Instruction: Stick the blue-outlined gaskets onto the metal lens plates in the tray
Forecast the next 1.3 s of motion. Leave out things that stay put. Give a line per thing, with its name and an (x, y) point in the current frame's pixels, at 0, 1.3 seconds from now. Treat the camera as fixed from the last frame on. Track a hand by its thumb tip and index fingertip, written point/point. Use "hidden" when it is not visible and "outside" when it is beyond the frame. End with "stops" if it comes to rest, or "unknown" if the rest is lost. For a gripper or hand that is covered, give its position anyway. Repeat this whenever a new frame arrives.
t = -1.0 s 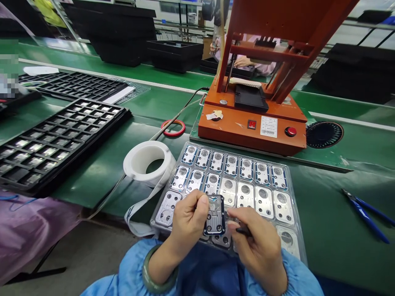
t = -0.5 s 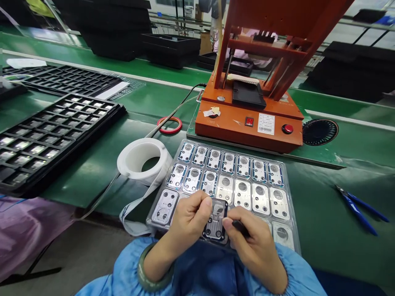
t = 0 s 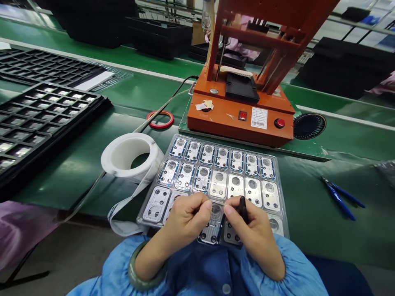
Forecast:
black tweezers: (243, 210) (229, 222)
metal lens plate with blue gasket: (212, 223) (205, 217)
left hand: (208, 201)/(205, 218) (198, 194)/(196, 213)
right hand: (225, 206)/(225, 218) (212, 225)/(221, 237)

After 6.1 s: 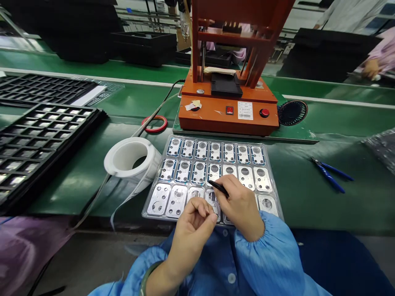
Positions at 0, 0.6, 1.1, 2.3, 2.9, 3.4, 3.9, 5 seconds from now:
black tweezers: (218, 188) (220, 189) (220, 190) (224, 191) (226, 203) (219, 203) (216, 207) (215, 209)
metal lens plate with blue gasket: (183, 171) (183, 171) (184, 170) (193, 199) (203, 201) (200, 200) (199, 199) (195, 202)
left hand: (217, 214)/(205, 217) (163, 203)/(165, 195) (191, 176)/(188, 171) (186, 186)/(197, 184) (207, 201)/(207, 201) (196, 187)/(203, 193) (188, 185)/(197, 189) (196, 203)/(197, 192)
right hand: (218, 186)/(215, 188) (218, 189)/(216, 191) (218, 188)/(215, 190) (220, 189)/(216, 188) (217, 197)/(214, 203) (204, 210)/(207, 186) (202, 211)/(204, 189) (202, 213)/(204, 190)

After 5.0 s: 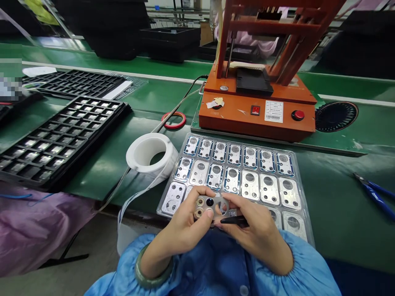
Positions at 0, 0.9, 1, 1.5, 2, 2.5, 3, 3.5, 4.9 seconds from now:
left hand: (212, 209)/(214, 196) (213, 209)/(213, 196) (213, 209)/(213, 197) (209, 202)/(212, 200) (212, 205)/(212, 200) (212, 207)/(212, 199) (211, 208)/(211, 198) (212, 207)/(211, 197) (213, 211)/(213, 192)

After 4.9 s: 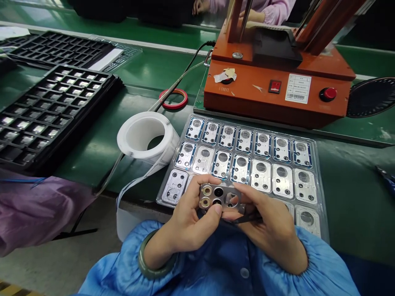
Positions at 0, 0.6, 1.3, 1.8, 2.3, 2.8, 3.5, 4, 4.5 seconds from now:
black tweezers: (247, 219) (246, 219) (260, 215) (270, 216) (257, 215) (255, 214) (253, 213) (252, 214) (246, 215)
metal lens plate with blue gasket: (220, 198) (220, 198) (223, 205) (227, 202) (222, 199) (222, 197) (220, 197) (220, 196) (224, 192)
left hand: (220, 206)/(221, 184) (220, 205)/(221, 185) (229, 211)/(223, 173) (224, 208)/(221, 178) (215, 198)/(221, 185) (215, 192)/(220, 182) (213, 191)/(219, 183) (214, 191)/(219, 182) (215, 191)/(215, 183)
right hand: (227, 215)/(233, 186) (228, 215)/(233, 186) (242, 208)/(238, 194) (249, 203)/(248, 212) (240, 203)/(237, 203) (239, 202)/(235, 202) (238, 202)/(235, 202) (238, 203)/(235, 203) (231, 208)/(233, 210)

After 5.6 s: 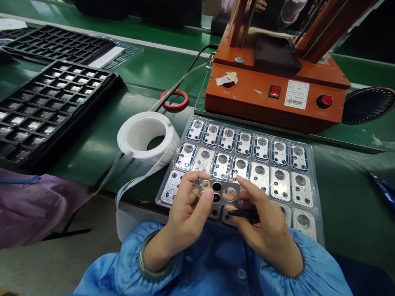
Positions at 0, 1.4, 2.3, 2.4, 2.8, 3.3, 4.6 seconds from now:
black tweezers: (244, 214) (242, 214) (242, 213) (242, 214) (240, 211) (239, 210) (245, 199)
metal lens plate with blue gasket: (219, 192) (218, 193) (218, 192) (218, 192) (218, 190) hidden (202, 157)
left hand: (213, 191)/(208, 179) (212, 192)/(213, 179) (208, 190)/(212, 177) (208, 190)/(212, 178) (210, 189)/(212, 176) (196, 166)/(204, 151) (208, 178)/(214, 167)
right hand: (233, 209)/(235, 178) (233, 209)/(233, 181) (233, 208)/(233, 180) (234, 208)/(234, 180) (234, 208)/(234, 178) (233, 207)/(227, 186) (234, 199)/(227, 194)

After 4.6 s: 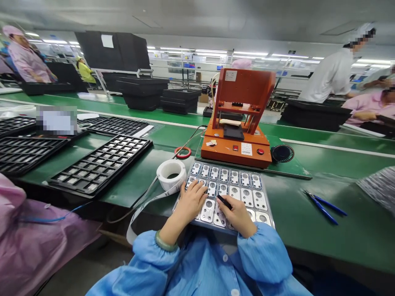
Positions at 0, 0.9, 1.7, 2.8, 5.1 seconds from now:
black tweezers: (225, 201) (220, 207) (223, 205) (221, 205) (236, 207)
metal lens plate with blue gasket: (191, 181) (193, 178) (209, 185) (192, 184) (189, 183)
gasket backing strip: (142, 207) (142, 207) (142, 207) (142, 207) (155, 213)
left hand: (205, 194)/(208, 189) (198, 177)/(198, 181) (200, 194)/(218, 173) (194, 190)/(192, 171) (146, 224)/(135, 208)
right hand: (218, 200)/(216, 202) (220, 206)/(213, 203) (220, 204)/(215, 205) (220, 205)/(214, 201) (226, 202)/(228, 200)

